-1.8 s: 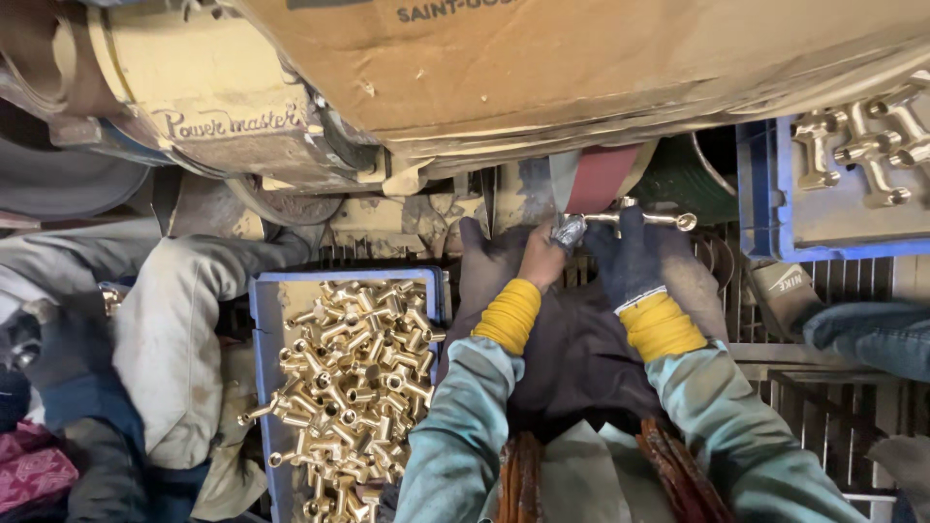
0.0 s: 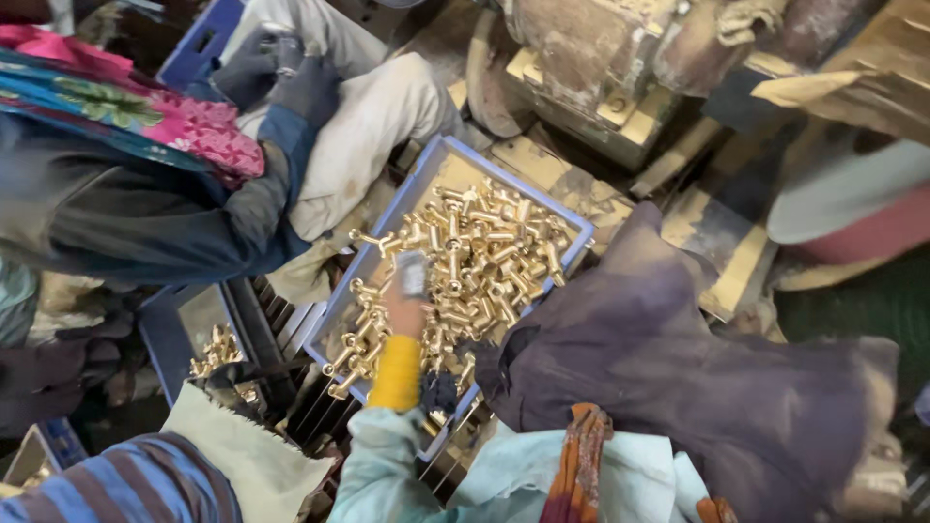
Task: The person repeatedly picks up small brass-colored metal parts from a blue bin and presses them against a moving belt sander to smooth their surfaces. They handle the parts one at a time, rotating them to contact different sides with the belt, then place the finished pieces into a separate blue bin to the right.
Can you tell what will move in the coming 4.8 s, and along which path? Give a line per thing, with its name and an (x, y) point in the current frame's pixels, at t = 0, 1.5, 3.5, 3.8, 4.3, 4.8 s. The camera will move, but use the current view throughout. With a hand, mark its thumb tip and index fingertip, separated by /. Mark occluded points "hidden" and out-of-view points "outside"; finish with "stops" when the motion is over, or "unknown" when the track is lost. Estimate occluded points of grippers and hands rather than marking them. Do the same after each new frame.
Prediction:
long brass faucet body: hidden (727, 320) (770, 327) (746, 332) (728, 334) (730, 307)
crumpled gray grip pad: (413, 273) (717, 281) (766, 293) (732, 295) (719, 293) (708, 268)
left hand: (432, 294)/(421, 267) (713, 288)/(729, 281) (785, 313)/(819, 276) (731, 296)/(750, 289) (720, 297)/(739, 285) (707, 284)/(714, 286)
right hand: (854, 374)/(907, 357) (716, 312)/(727, 296) (741, 329)/(785, 295) (735, 324)/(739, 306) (715, 329)/(738, 298) (718, 305)/(720, 282)

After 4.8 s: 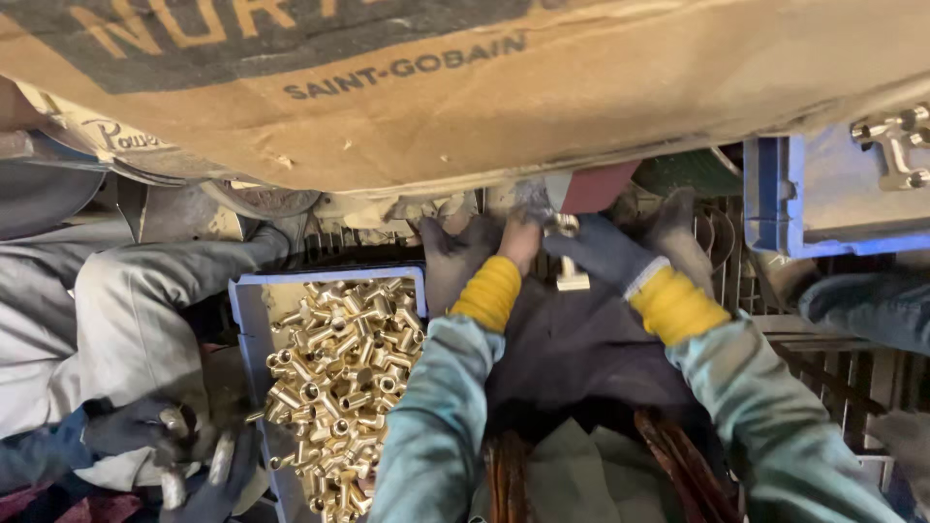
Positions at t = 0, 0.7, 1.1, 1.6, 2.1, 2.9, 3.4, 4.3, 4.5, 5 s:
long brass faucet body: (568, 232) (644, 274) (577, 317) (582, 264) (574, 227) (566, 233) (573, 258) stops
crumpled gray grip pad: (535, 203) (560, 291) (561, 330) (554, 228) (544, 203) (534, 195) (540, 220) (550, 220) stops
left hand: (542, 219)/(551, 213) (562, 291)/(551, 251) (558, 331)/(563, 297) (562, 246)/(565, 219) (551, 215)/(561, 201) (541, 226)/(547, 211) (549, 235)/(549, 211) (564, 228)/(563, 202) (557, 215)/(562, 198) (549, 220)/(555, 205)
right hand: (550, 253)/(541, 226) (605, 307)/(634, 251) (609, 365)/(620, 306) (566, 298)/(570, 245) (557, 238)/(553, 219) (549, 247)/(546, 219) (556, 295)/(559, 244) (553, 276)/(560, 233) (554, 273)/(555, 241) (553, 268)/(556, 241)

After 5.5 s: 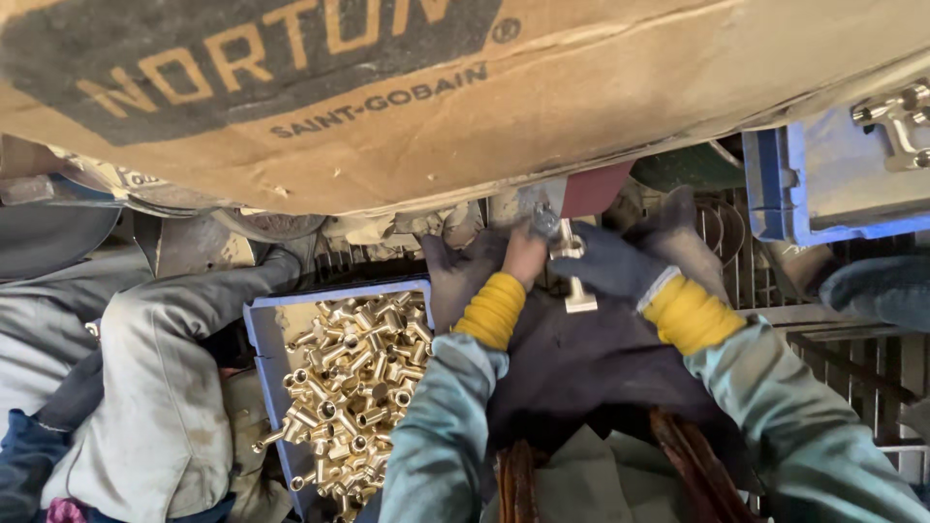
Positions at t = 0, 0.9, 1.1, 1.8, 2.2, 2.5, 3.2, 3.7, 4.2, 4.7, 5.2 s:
long brass faucet body: (571, 251) (644, 380) (656, 334) (632, 165) (638, 169) (631, 184) (645, 303) (658, 287) (636, 173) (636, 176) (626, 201)
crumpled gray grip pad: (542, 218) (568, 319) (559, 302) (584, 219) (582, 222) (570, 217) (558, 284) (579, 300) (578, 226) (576, 223) (565, 219)
left hand: (550, 225)/(557, 218) (579, 337)/(590, 292) (577, 324)/(579, 279) (589, 216)/(591, 208) (586, 216)/(591, 212) (577, 214)/(577, 211) (564, 295)/(563, 250) (589, 321)/(570, 267) (588, 230)/(584, 209) (582, 220)/(585, 212) (574, 220)/(574, 212)
right hand: (554, 266)/(549, 237) (641, 385)/(626, 333) (657, 361)/(661, 315) (625, 165)/(612, 153) (601, 201)/(617, 168) (594, 221)/(613, 195) (612, 330)/(620, 298) (696, 268)/(658, 248) (623, 186)/(625, 164) (621, 188)/(612, 174) (601, 220)/(599, 204)

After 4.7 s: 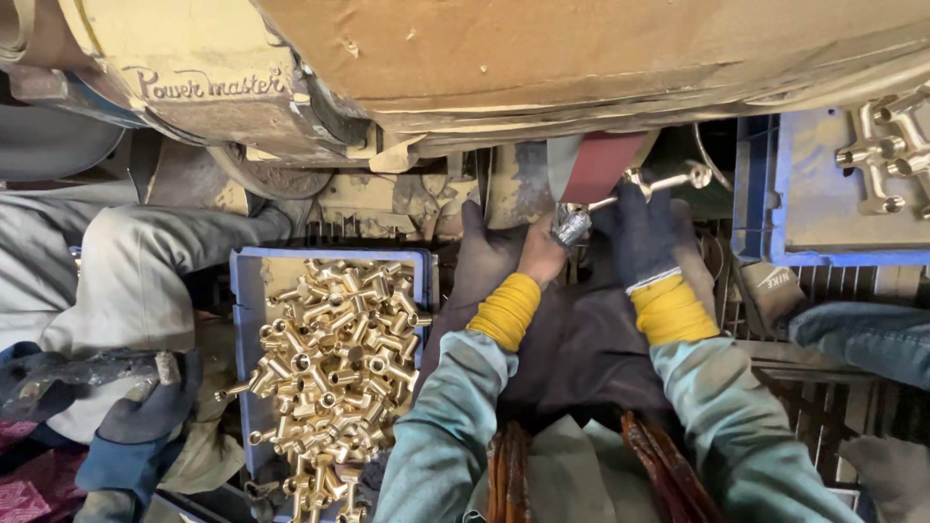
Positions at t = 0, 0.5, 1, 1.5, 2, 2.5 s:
long brass faucet body: (635, 186) (622, 208) (628, 285) (642, 315) (637, 190) (635, 175)
crumpled gray grip pad: (571, 225) (562, 219) (578, 316) (559, 285) (572, 230) (575, 222)
left hand: (577, 223)/(581, 216) (570, 220)/(571, 214) (579, 316)/(577, 266) (571, 298)/(578, 257) (579, 240)/(580, 212) (582, 224)/(587, 224)
right hand: (620, 192)/(613, 179) (597, 220)/(597, 206) (619, 297)/(623, 264) (641, 319)/(638, 273) (635, 197)/(634, 176) (616, 180)/(618, 173)

